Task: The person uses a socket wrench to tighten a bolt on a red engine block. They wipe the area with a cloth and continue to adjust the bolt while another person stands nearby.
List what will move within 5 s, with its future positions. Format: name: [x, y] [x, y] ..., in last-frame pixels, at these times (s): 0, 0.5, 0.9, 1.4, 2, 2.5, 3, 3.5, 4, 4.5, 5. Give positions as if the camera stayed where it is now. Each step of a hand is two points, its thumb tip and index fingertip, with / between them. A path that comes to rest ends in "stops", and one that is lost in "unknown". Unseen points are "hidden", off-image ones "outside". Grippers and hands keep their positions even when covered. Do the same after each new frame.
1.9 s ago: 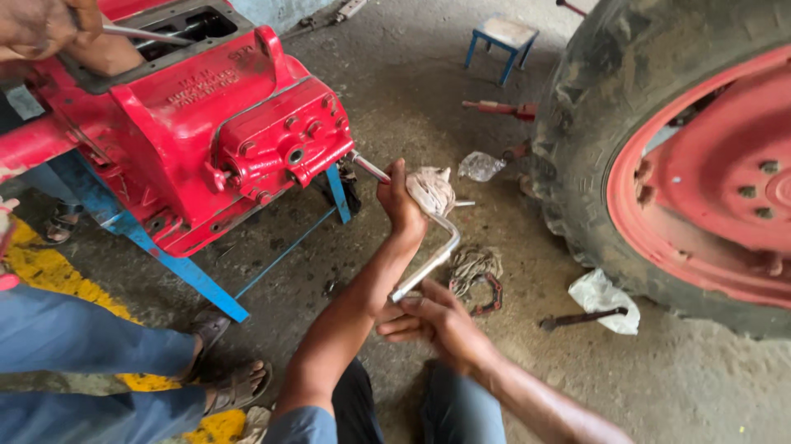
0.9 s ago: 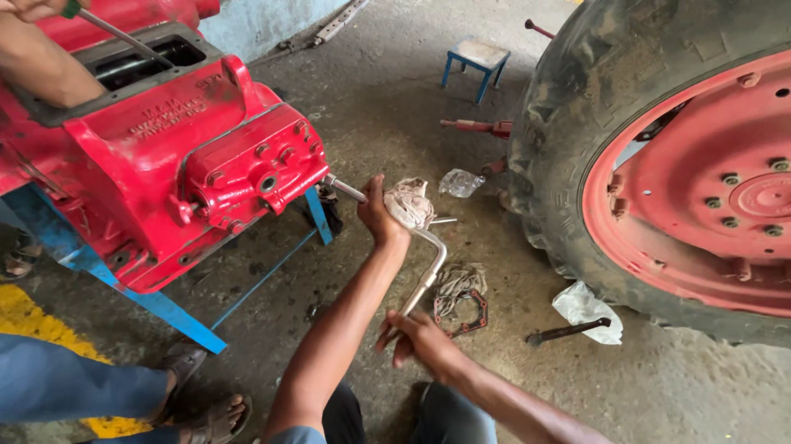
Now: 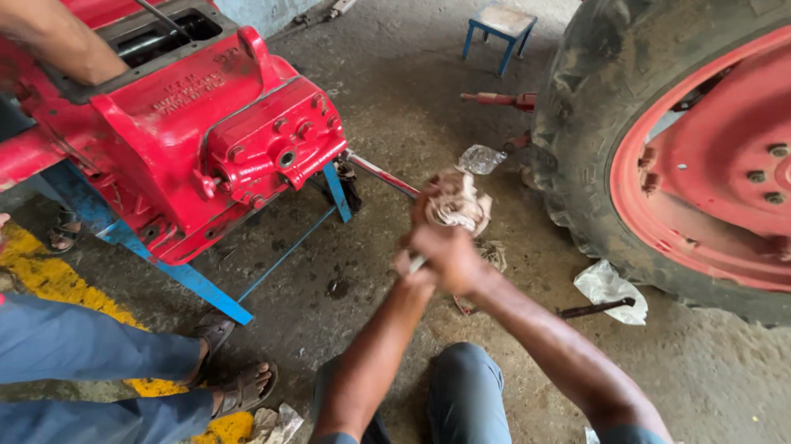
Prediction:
L-shaped socket wrench: [410, 191] [412, 193] [410, 191] [414, 195] [410, 198] [430, 204] [414, 172] [409, 169] [411, 168] [408, 162] [411, 160]
dirty white cloth rag: [459, 203] [450, 204] [442, 204] [462, 194] [457, 204] [476, 215] [469, 180] [471, 167] [457, 170] [443, 172] [448, 167]
left hand: [423, 186]/[437, 180] [434, 183]/[437, 166] [433, 166]/[445, 165] [438, 167]/[449, 154] [433, 174]/[444, 168] [454, 196]/[462, 190] [428, 175]/[443, 152] [419, 178]/[414, 188] [442, 126]/[467, 103] [433, 120]/[448, 112] [434, 128]/[449, 116]
right hand: [399, 266]/[410, 253] [434, 185]/[425, 176] [437, 139]/[435, 145] [470, 99]/[467, 103] [483, 99]/[478, 101] [504, 155]/[503, 158] [396, 224]/[397, 218] [419, 195]/[410, 200] [448, 136]/[437, 142] [454, 99]/[451, 105] [465, 87]/[456, 92]

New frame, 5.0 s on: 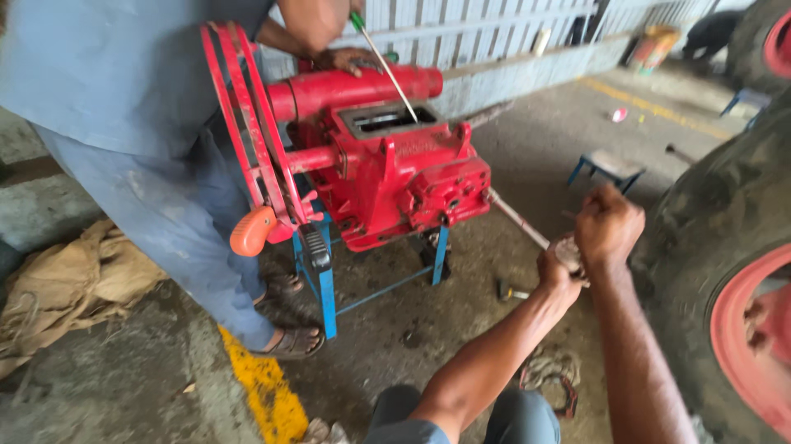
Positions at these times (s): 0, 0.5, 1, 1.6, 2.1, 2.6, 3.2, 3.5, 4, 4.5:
L-shaped socket wrench: [540, 241] [532, 239] [542, 244] [536, 258] [528, 248] [527, 253] [532, 235] [529, 236] [529, 236] [531, 229]
dirty white cloth rag: [567, 254] [561, 255] [613, 274] [571, 288] [560, 288] [562, 290] [581, 252] [576, 249] stops
left hand: [563, 223]/[578, 218] [555, 225]/[557, 233] [568, 245]/[574, 246] [547, 258]/[546, 256] [537, 259]/[538, 261] [535, 261]/[537, 267] [562, 225]/[571, 230] [555, 220]/[567, 229] [542, 220]/[556, 233] [543, 211]/[550, 234]
right hand: [599, 200]/[590, 201] [579, 206]/[564, 200] [567, 219]/[555, 213] [655, 219]/[646, 216] [624, 221]/[607, 220] [624, 227]/[609, 221] [652, 210]/[640, 210] [650, 206]/[643, 213] [633, 208]/[623, 213] [613, 200]/[604, 195]

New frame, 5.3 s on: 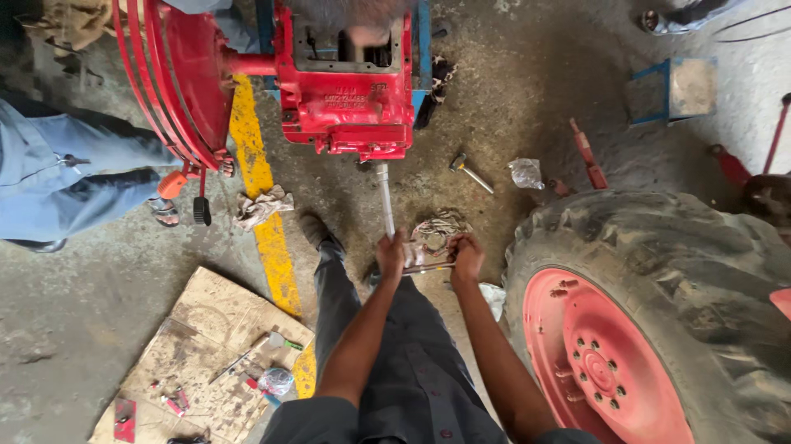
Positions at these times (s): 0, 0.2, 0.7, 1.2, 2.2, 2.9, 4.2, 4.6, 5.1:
L-shaped socket wrench: [389, 228] [377, 224] [378, 208] [378, 206] [374, 208] [362, 223] [348, 211] stops
dirty white cloth rag: [413, 254] [397, 250] [400, 236] [396, 237] [388, 240] [379, 249] [366, 242] stops
left hand: [403, 213]/[405, 226] [392, 211]/[390, 227] [395, 194]/[392, 214] [401, 195]/[398, 215] [388, 187]/[377, 202] [371, 215]/[372, 227] [372, 197]/[365, 221] [368, 195]/[366, 223] [363, 191]/[356, 211]
right hand: [458, 233]/[455, 228] [444, 233]/[439, 226] [432, 226]/[424, 223] [454, 218]/[449, 220] [446, 210]/[437, 211] [431, 239]/[424, 239] [419, 223]/[414, 221] [427, 216]/[422, 214] [427, 212]/[420, 215]

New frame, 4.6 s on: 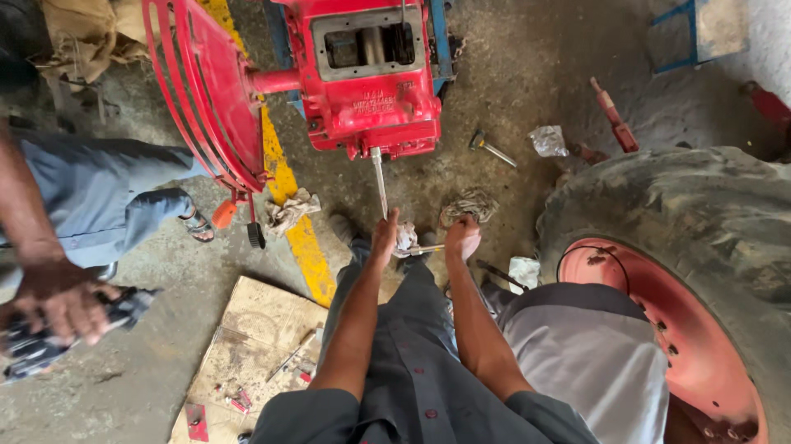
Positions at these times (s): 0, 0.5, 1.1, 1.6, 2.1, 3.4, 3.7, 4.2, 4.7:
L-shaped socket wrench: [384, 211] [385, 212] [384, 211] [395, 240] [396, 246] [357, 234] stops
dirty white cloth rag: [405, 238] [406, 237] [404, 235] [415, 255] [436, 231] [376, 178] [387, 168] [411, 171] [390, 143]
left hand: [402, 193]/[403, 220] [398, 191]/[390, 210] [406, 195]/[386, 204] [409, 227]/[409, 239] [410, 248]/[412, 240] [374, 240]/[376, 236] stops
right hand: [464, 207]/[458, 206] [463, 203]/[456, 207] [465, 192]/[456, 203] [424, 281]/[425, 283] [427, 238]/[425, 229] [378, 175]/[384, 160] [376, 171]/[386, 149] [414, 168]/[417, 150] [386, 163]/[375, 151]

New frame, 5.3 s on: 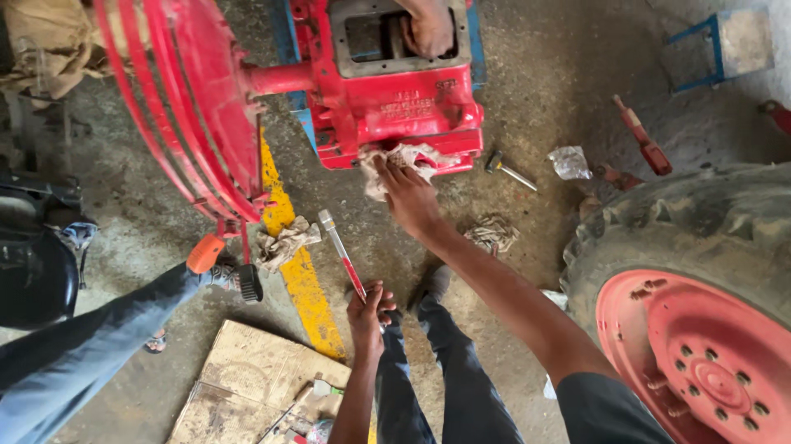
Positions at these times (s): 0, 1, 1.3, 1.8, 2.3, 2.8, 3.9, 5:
L-shaped socket wrench: [355, 280] [360, 280] [364, 278] [379, 264] [386, 268] [386, 263] [384, 256] [358, 266]
dirty white cloth rag: [395, 165] [377, 163] [456, 161] [467, 162] [449, 181] [461, 185] [444, 178] [392, 282]
left hand: [377, 289]/[378, 283] [381, 287]/[381, 282] [385, 288]/[385, 282] [398, 277]/[397, 274] [407, 278]/[406, 274] [406, 273]/[405, 270] [405, 268]/[405, 265] [379, 270]/[378, 263]
right hand: [390, 188]/[381, 154] [377, 173]/[363, 156] [478, 181]/[472, 154] [484, 160]/[476, 143] [447, 171]/[455, 150] [454, 181]/[463, 170] [447, 149]/[436, 146] [413, 191]/[408, 173]

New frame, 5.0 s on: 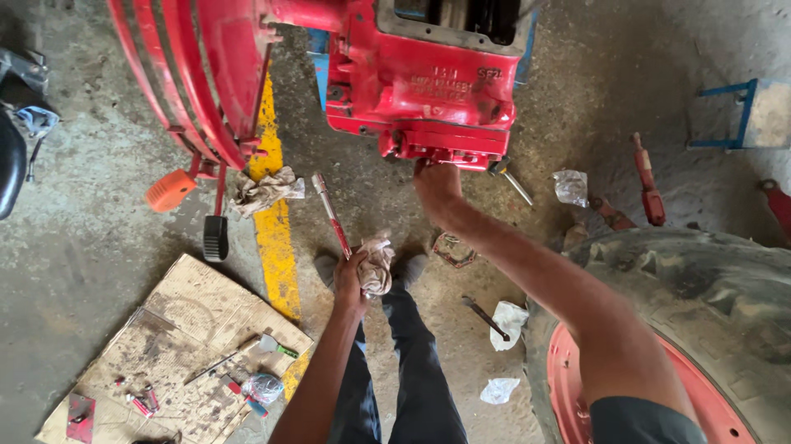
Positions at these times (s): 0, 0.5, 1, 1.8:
L-shaped socket wrench: [342, 239] [330, 246] [308, 246] [305, 248]
dirty white cloth rag: [374, 265] [362, 268] [342, 273] [345, 260]
left hand: [364, 249]/[365, 242] [350, 252]/[353, 246] [332, 256]/[335, 249] [325, 252]/[327, 247]
right hand: [423, 177]/[423, 155] [427, 181]/[428, 182] [421, 180]/[425, 178] [329, 223]/[335, 219]

